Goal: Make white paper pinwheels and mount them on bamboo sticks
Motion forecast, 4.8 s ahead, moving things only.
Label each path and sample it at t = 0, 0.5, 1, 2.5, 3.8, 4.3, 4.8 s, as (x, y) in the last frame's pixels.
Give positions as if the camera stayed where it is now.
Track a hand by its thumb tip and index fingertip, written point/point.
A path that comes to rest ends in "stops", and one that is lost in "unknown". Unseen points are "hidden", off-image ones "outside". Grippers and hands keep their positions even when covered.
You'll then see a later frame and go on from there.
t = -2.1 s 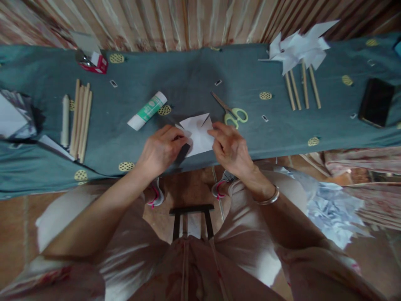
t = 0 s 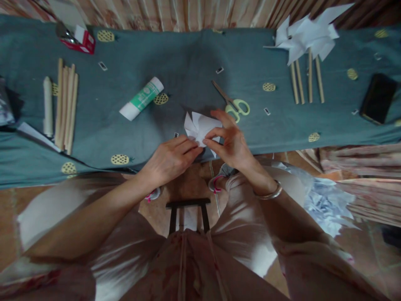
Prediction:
left hand: (194, 154)/(201, 152) (194, 153)/(201, 152) (196, 152)/(202, 153) (192, 149)/(197, 147) (192, 144)/(190, 142) (196, 143)/(194, 145) (195, 146)/(195, 147)
right hand: (205, 140)/(203, 140) (206, 140)/(206, 142) (204, 140)/(200, 138) (218, 138)/(203, 129) (220, 137)/(208, 130) (221, 140)/(209, 134) (210, 139)/(208, 138)

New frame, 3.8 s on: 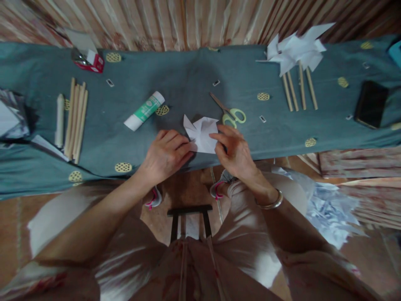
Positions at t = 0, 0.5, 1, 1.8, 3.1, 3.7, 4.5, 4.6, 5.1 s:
left hand: (192, 151)/(190, 150) (196, 151)/(194, 152) (195, 153)/(195, 154) (197, 155)/(201, 152) stops
right hand: (219, 144)/(207, 138) (220, 147)/(209, 142) (209, 147)/(207, 146) (205, 143)/(207, 143) (209, 146)/(196, 141) (211, 144)/(197, 138) (221, 135)/(220, 124) (220, 136)/(216, 128) (212, 140)/(205, 139)

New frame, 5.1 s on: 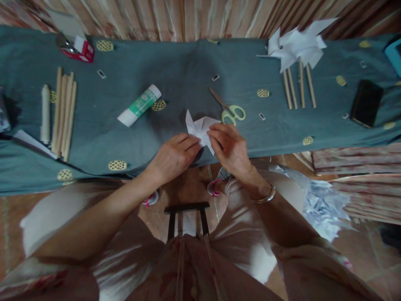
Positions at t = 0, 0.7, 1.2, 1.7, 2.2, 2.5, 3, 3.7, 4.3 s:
white paper pinwheel: (202, 131) (202, 131) (202, 129) (204, 128) (195, 124) (195, 123) (192, 120) (188, 123) (188, 124)
left hand: (196, 151)/(201, 149) (196, 152)/(203, 146) (195, 151)/(201, 147) (184, 132)/(184, 120) (179, 110)/(199, 126) (192, 128)/(191, 131) (193, 130)/(192, 126) (191, 124)/(189, 126) (191, 128)/(190, 131)
right hand: (211, 137)/(204, 136) (210, 139)/(208, 125) (205, 143)/(203, 141) (206, 135)/(207, 136) (199, 130)/(200, 131) (196, 138)/(196, 139) (197, 136)/(197, 137) (193, 135)/(195, 138) (192, 137)/(189, 130)

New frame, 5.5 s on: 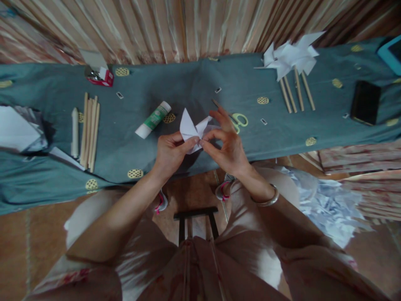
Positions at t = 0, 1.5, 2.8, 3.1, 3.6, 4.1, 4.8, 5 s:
white paper pinwheel: (196, 133) (205, 144) (202, 142) stops
left hand: (202, 137)/(199, 138) (205, 149)/(202, 150) (208, 148)/(204, 148) (208, 148)/(206, 147) (208, 148)/(205, 146) (207, 147)/(204, 145) stops
right hand: (200, 142)/(202, 145) (223, 149)/(216, 147) (210, 148)/(211, 151) stops

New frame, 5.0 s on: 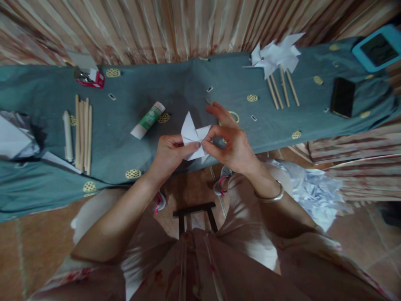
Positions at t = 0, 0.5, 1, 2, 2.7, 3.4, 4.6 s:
white paper pinwheel: (197, 138) (192, 132) (184, 123) (180, 125) (180, 128) (180, 132) (142, 118)
left hand: (201, 144)/(196, 141) (194, 135)/(191, 134) (185, 127)/(182, 127) (185, 126)/(180, 133) (185, 133)/(181, 130) (182, 135)/(181, 132) (144, 123)/(143, 122)
right hand: (204, 143)/(205, 146) (212, 128)/(211, 122) (188, 125)/(196, 119) (178, 126)/(188, 117) (174, 129)/(186, 124) (175, 132)/(189, 128) (182, 126)/(188, 131)

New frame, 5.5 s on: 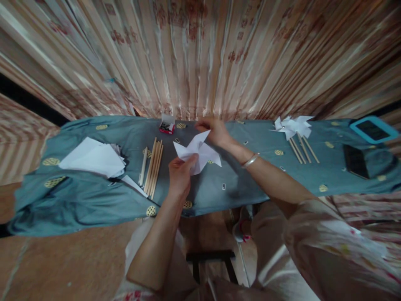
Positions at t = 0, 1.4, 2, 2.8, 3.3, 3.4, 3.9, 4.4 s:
white paper pinwheel: (197, 152) (201, 152) (201, 150) (200, 150) (206, 153) (207, 153) (206, 150) (212, 152)
small red thumbtack box: (167, 128) (176, 136) (174, 135) (176, 136) stops
small metal thumbtack: hidden hidden hidden hidden (182, 121) (192, 124) (207, 146) (221, 167)
left hand: (200, 155)/(196, 153) (205, 154)/(200, 153) (205, 152)/(199, 152) (205, 152)/(199, 154) (209, 155)/(204, 154) (211, 156)/(206, 155) (210, 154)/(204, 152) (214, 154)/(210, 153)
right hand: (197, 128)/(194, 128) (179, 136)/(181, 138) (179, 132)/(178, 132) unknown

